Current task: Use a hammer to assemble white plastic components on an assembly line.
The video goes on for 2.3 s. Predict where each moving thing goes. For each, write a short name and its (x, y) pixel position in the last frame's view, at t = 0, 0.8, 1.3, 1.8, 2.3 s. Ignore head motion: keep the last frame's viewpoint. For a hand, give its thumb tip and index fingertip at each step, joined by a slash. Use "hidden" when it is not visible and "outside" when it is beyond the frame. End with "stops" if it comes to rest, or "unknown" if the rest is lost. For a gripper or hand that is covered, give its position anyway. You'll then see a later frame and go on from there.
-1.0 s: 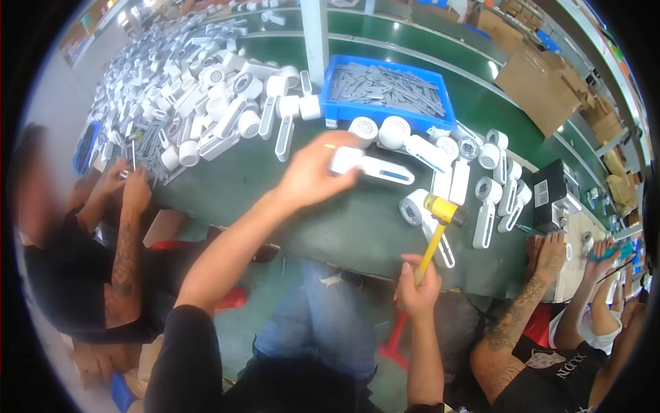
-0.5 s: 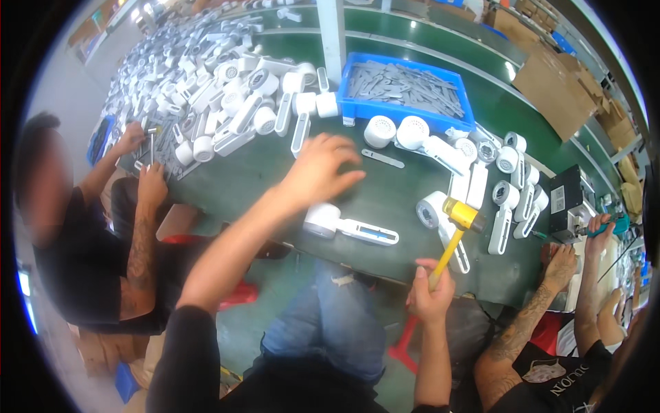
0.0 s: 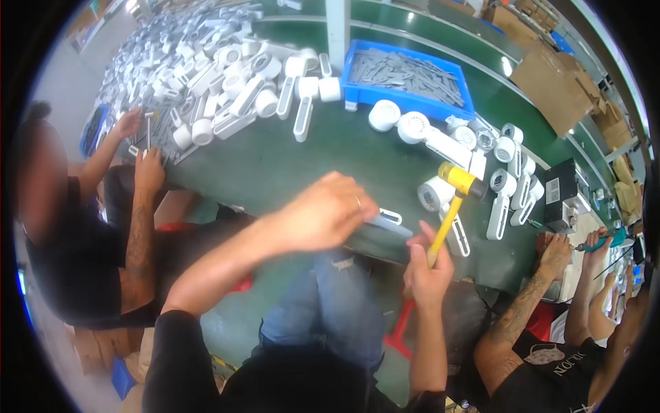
yellow-handled mallet: (450, 212) (407, 180) (397, 182) (410, 184) (431, 237)
white plastic housing with round head and slotted handle: (377, 215) (327, 206) (329, 206) (335, 203) (340, 212)
gray plastic cover strip: (389, 225) (372, 214) (374, 218) stops
left hand: (367, 214)/(371, 211) (354, 217)/(355, 171) (355, 221)/(358, 210) (357, 219)/(369, 208) (361, 218)/(373, 214)
right hand: (412, 245)/(415, 229) (391, 219)/(390, 208) (389, 218)/(390, 212) (390, 212)/(387, 215) (416, 290)/(427, 260)

